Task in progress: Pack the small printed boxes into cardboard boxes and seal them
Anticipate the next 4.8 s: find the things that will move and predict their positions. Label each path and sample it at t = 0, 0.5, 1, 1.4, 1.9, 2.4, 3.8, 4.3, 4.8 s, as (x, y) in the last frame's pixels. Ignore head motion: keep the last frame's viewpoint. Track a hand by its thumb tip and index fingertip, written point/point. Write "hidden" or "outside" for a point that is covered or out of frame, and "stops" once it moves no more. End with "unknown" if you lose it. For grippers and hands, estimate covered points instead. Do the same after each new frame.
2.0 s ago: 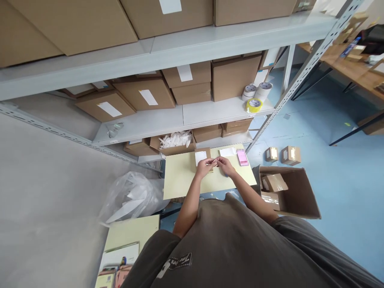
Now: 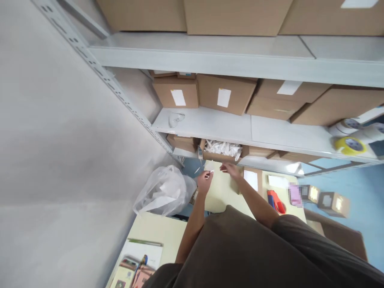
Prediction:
small taped cardboard box: (251, 181) (251, 181) (251, 181) (251, 181) (251, 181) (251, 181) (264, 173) (321, 227) (302, 222)
white adhesive label: (211, 172) (257, 186) (258, 184) (257, 183) (256, 183) (254, 181) hidden hidden hidden
left hand: (214, 172)/(213, 174) (256, 188)/(251, 186) (256, 189)/(254, 192) (254, 188)/(252, 190) (253, 187)/(248, 189) (255, 188)/(252, 177) (275, 192)/(272, 178) (373, 261)/(359, 252) (370, 234)/(358, 224)
right hand: (222, 160)/(223, 165) (259, 185)/(258, 188) (264, 192)/(264, 186) (263, 192)/(263, 188) (262, 191)/(263, 187) (255, 191)/(256, 182) (284, 199)/(285, 193) outside/(381, 271) outside

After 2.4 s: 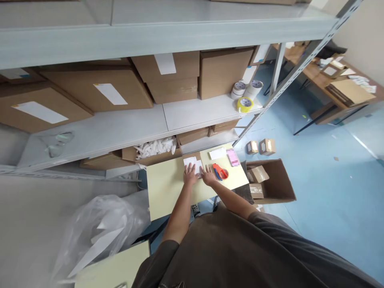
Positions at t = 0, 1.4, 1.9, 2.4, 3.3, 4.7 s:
small taped cardboard box: (193, 164) (208, 154) (262, 173) (252, 176) stops
left hand: (200, 174)/(196, 165) (210, 171)/(206, 160) (280, 183)/(275, 181) (276, 166)/(271, 162) (201, 163)/(197, 156) (211, 183)/(211, 181)
right hand: (201, 177)/(201, 167) (218, 173)/(218, 167) (292, 189)/(287, 186) (297, 176)/(294, 176) (222, 156)/(221, 151) (224, 176)/(222, 173)

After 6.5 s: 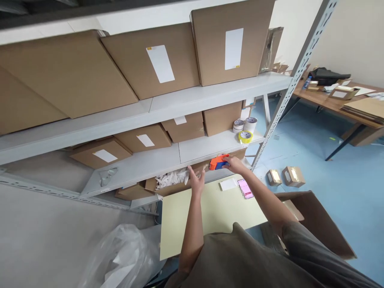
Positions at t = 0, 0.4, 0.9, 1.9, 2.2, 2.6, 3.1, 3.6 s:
orange and blue tape dispenser: (220, 162) (214, 145) (216, 145) (216, 145) hidden hidden hidden hidden
left hand: (203, 170)/(193, 163) (197, 179)/(185, 173) (193, 190)/(193, 183) outside outside outside outside outside
right hand: (223, 167)/(222, 163) (219, 147)/(216, 144) (210, 160)/(206, 156) (170, 260)/(162, 248) outside outside outside outside

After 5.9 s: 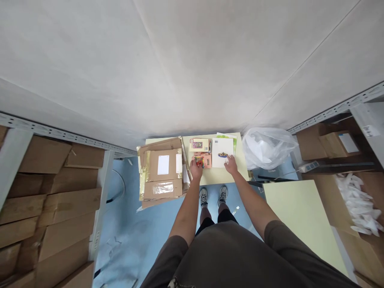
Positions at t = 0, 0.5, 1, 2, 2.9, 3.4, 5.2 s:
small pink printed box: (203, 162) (200, 162) (215, 162) outside outside outside (303, 217)
left hand: (198, 166)/(196, 159) (195, 166)/(194, 164) (204, 167)/(205, 162) outside outside outside unknown
right hand: (224, 163)/(226, 155) (208, 170)/(204, 163) (220, 165)/(220, 158) outside outside outside (322, 231)/(313, 226)

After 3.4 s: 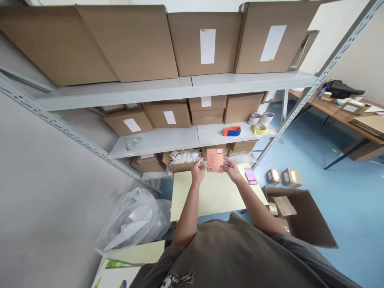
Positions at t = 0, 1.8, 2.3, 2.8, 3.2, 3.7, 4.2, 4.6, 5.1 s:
orange and blue tape dispenser: (232, 131) (232, 131) (232, 131) (232, 131) (232, 131) (232, 131) (231, 132) (235, 154) (242, 186)
small pink printed box: (215, 160) (205, 184) (183, 184) (177, 181) (181, 181) stops
right hand: (220, 166)/(219, 157) (205, 182)/(205, 183) (180, 182)/(181, 182) (204, 171)/(203, 167) (235, 167)/(233, 160) (239, 139)/(237, 131) (233, 136)/(231, 133) (236, 159)/(236, 157) (242, 189)/(242, 188)

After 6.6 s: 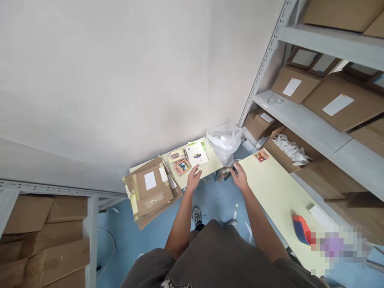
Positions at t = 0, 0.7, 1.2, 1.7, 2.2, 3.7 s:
white foam wrapping sheet: hidden hidden hidden (212, 142) (216, 144) (269, 177)
left hand: (201, 169)/(200, 164) (200, 156)/(200, 153) (213, 146)/(213, 144) (210, 141)/(211, 140) (215, 144)/(216, 145) (264, 161)/(264, 161)
right hand: (232, 169)/(233, 162) (224, 156)/(226, 151) (227, 150)/(227, 145) (223, 151)/(222, 148) (219, 150)/(217, 148) (288, 191)/(291, 193)

